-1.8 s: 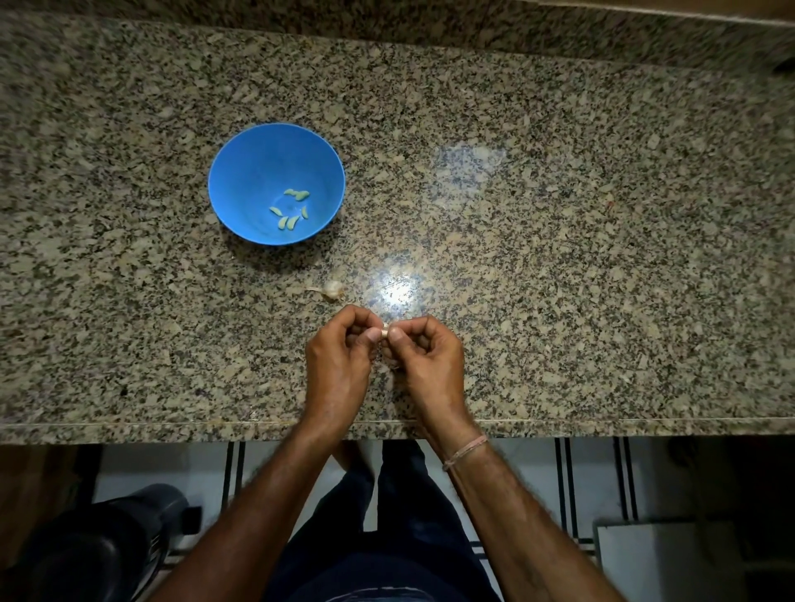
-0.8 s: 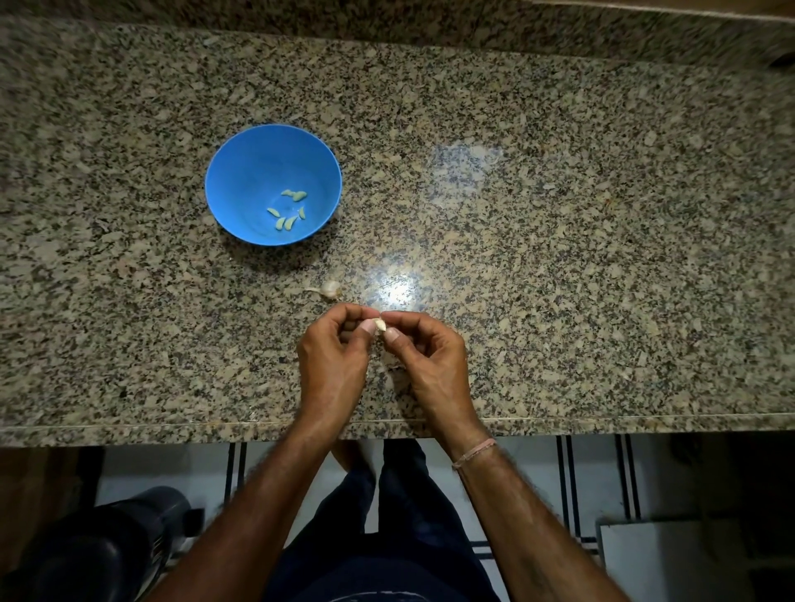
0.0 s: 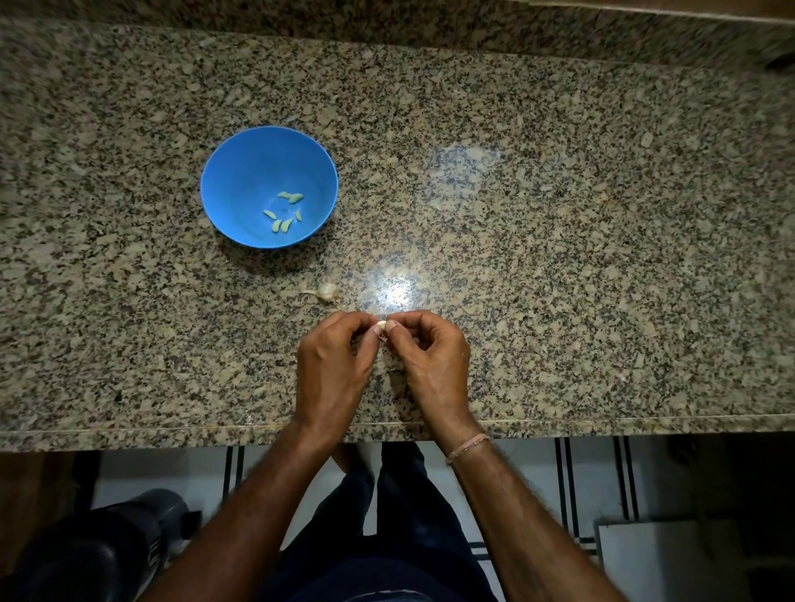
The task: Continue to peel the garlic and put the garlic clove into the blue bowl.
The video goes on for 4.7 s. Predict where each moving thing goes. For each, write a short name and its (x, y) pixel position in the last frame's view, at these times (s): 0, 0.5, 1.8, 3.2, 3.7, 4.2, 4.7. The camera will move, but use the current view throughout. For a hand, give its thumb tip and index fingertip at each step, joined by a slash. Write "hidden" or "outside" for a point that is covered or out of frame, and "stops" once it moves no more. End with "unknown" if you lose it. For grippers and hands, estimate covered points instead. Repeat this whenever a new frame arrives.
garlic clove: (381, 325) (381, 330) hidden (325, 329) stops
garlic skin scraps: hidden (368, 329) (386, 339) (387, 347) (421, 330) (410, 319) (242, 445)
left hand: (376, 327)/(374, 321) (368, 327)/(369, 335) (371, 353)/(359, 333) (346, 348)/(357, 350) (362, 309)/(344, 291) (358, 307)/(358, 306) (189, 449)/(200, 456)
right hand: (393, 324)/(392, 321) (395, 329)/(389, 321) (416, 361)/(417, 318) (393, 335)/(389, 344) (421, 326)/(421, 331) (413, 322)/(413, 326) (222, 436)/(222, 448)

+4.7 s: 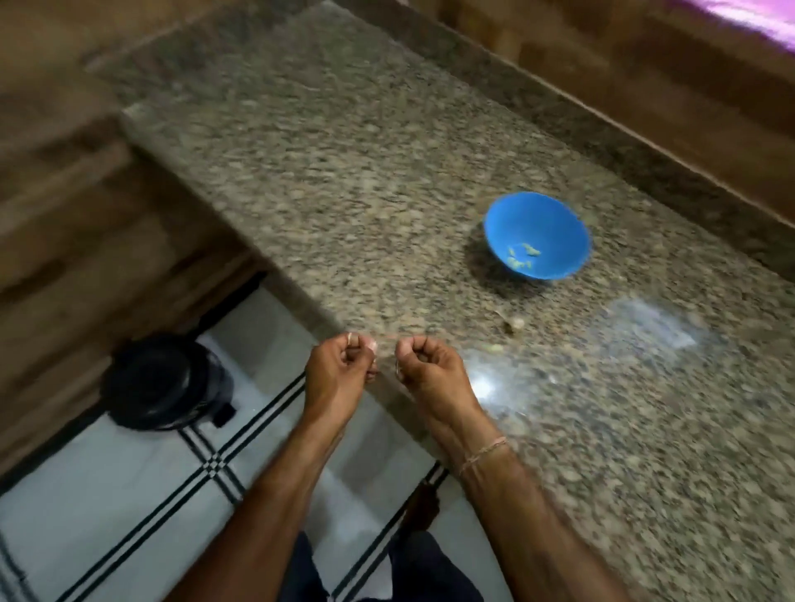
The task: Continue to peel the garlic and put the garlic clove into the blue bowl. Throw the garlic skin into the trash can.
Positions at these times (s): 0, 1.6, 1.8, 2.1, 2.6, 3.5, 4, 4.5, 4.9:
garlic clove: (484, 345) (484, 345) (484, 345) (484, 345) (484, 345) (484, 345) (484, 346) (523, 256) (527, 263)
right hand: (395, 349)/(396, 355) (161, 390)/(158, 385) (156, 387)/(149, 386) (125, 365)/(127, 374) (78, 355)/(69, 360) (441, 377)/(449, 359) (514, 366)/(534, 333) (513, 368)/(536, 332) (512, 359)/(541, 323)

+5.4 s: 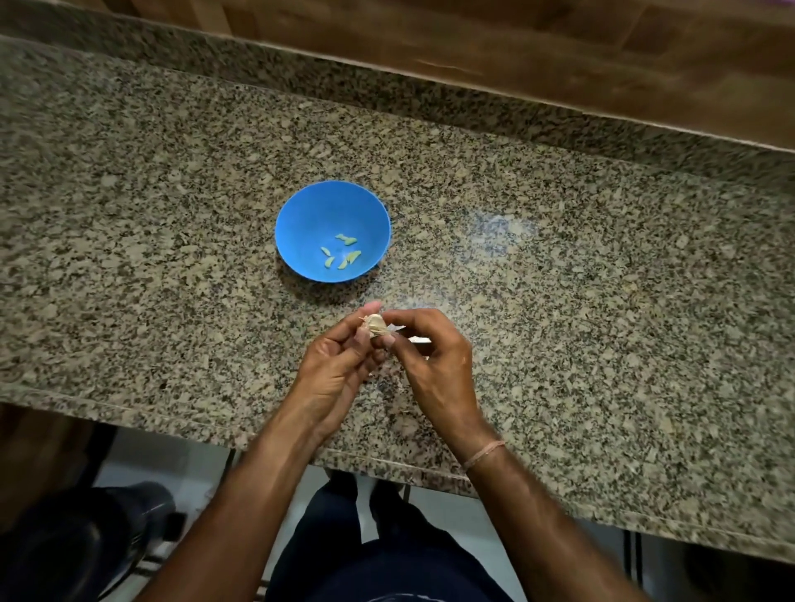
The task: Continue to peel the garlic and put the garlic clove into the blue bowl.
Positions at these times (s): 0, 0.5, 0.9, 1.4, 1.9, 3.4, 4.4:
partial garlic bulb: (375, 325) (382, 340) (377, 355) (381, 352) (365, 334) stops
left hand: (371, 333)/(379, 307) (385, 350)/(387, 320) (379, 360)/(383, 341) (378, 351)/(377, 341) (378, 347)/(360, 328) (376, 385)/(363, 383) (383, 374)/(386, 383)
right hand: (387, 332)/(387, 316) (392, 338)/(392, 330) (383, 355)/(383, 347) (388, 350)/(386, 350) (405, 378)/(407, 377) (405, 393)/(394, 396) (386, 373)/(389, 393)

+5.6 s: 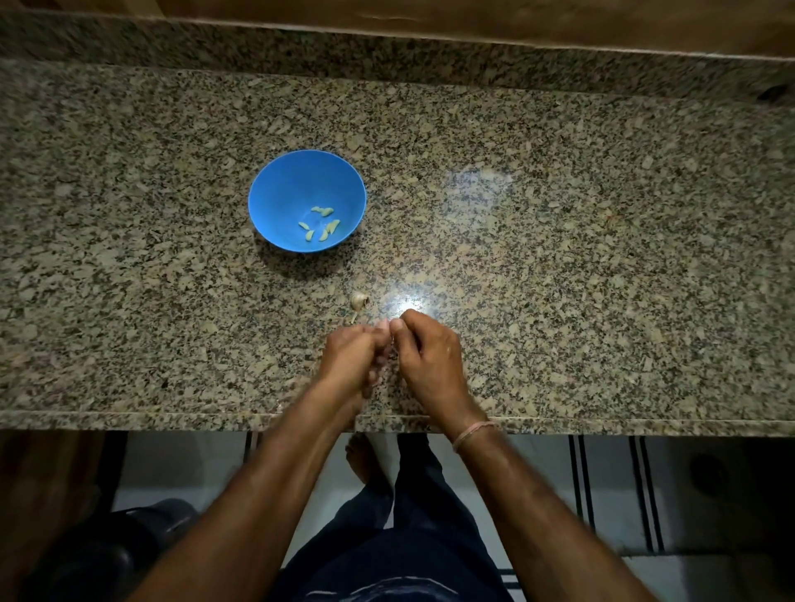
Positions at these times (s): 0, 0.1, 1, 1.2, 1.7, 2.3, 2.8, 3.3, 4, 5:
left hand: (385, 324)/(389, 342) (381, 316)/(379, 337) (382, 321)/(381, 330) (384, 323)/(383, 331) (386, 324)/(383, 334) (380, 330)/(375, 341) (388, 313)/(386, 314) (384, 313)/(383, 322) (389, 320)/(387, 322) (383, 328)/(385, 330)
right hand: (399, 318)/(404, 343) (396, 320)/(393, 342) (393, 324)/(391, 329) (395, 326)/(391, 326) (392, 325)/(386, 329) (398, 315)/(387, 332) (400, 309)/(395, 328) (394, 309)/(402, 332) (396, 310)/(401, 334) (392, 332)/(392, 328)

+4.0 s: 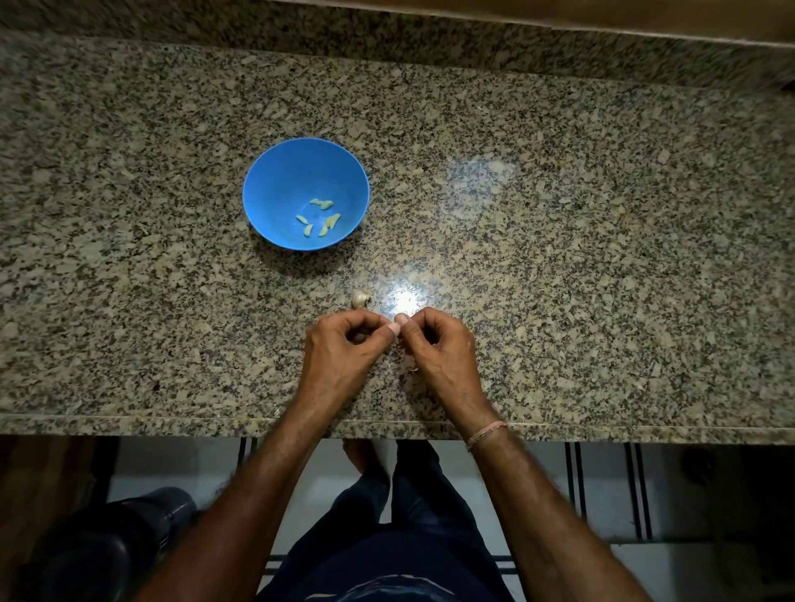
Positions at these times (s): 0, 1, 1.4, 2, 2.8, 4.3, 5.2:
garlic clove: (395, 324) (389, 333) (391, 337) (399, 333) (394, 333) hidden (306, 320)
garlic skin scraps: hidden hidden hidden (417, 371) (417, 371) (396, 325) (431, 341)
right hand: (400, 314)/(405, 338) (396, 336)/(396, 332) (397, 337)/(398, 334) (407, 338)/(405, 331) (421, 328)/(423, 322) (395, 318)/(394, 332) (442, 335)/(434, 336)

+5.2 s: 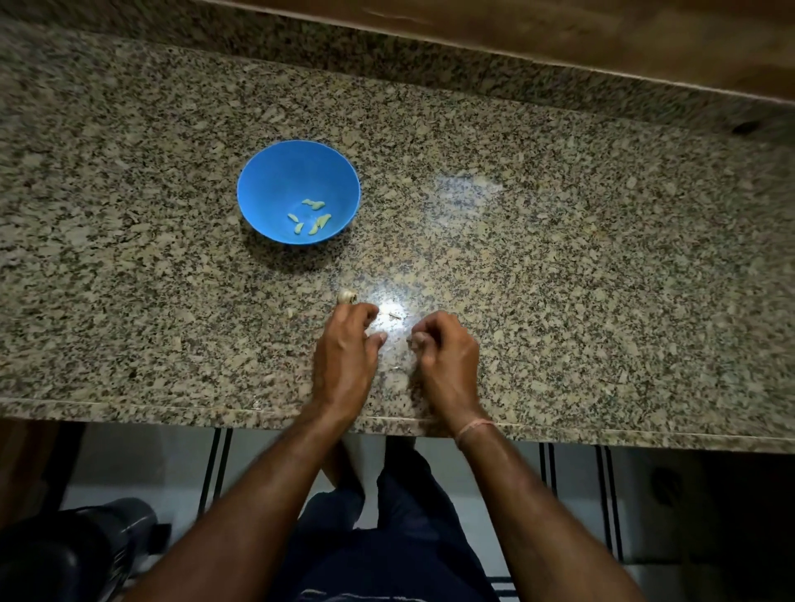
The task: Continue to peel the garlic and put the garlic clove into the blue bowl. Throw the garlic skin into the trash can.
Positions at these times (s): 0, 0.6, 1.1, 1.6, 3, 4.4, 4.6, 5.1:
garlic skin scraps: (414, 339) (429, 326) (127, 496) outside hidden hidden hidden hidden
left hand: (380, 333)/(377, 311) (380, 330)/(391, 330) (110, 528)/(107, 539) outside outside (294, 322)/(285, 315) (289, 321)/(289, 319) (300, 226)/(294, 205)
right hand: (424, 333)/(417, 334) (432, 327)/(428, 325) (125, 502)/(121, 513) outside outside (373, 325)/(370, 284) (378, 315)/(372, 283) (372, 312)/(373, 276)

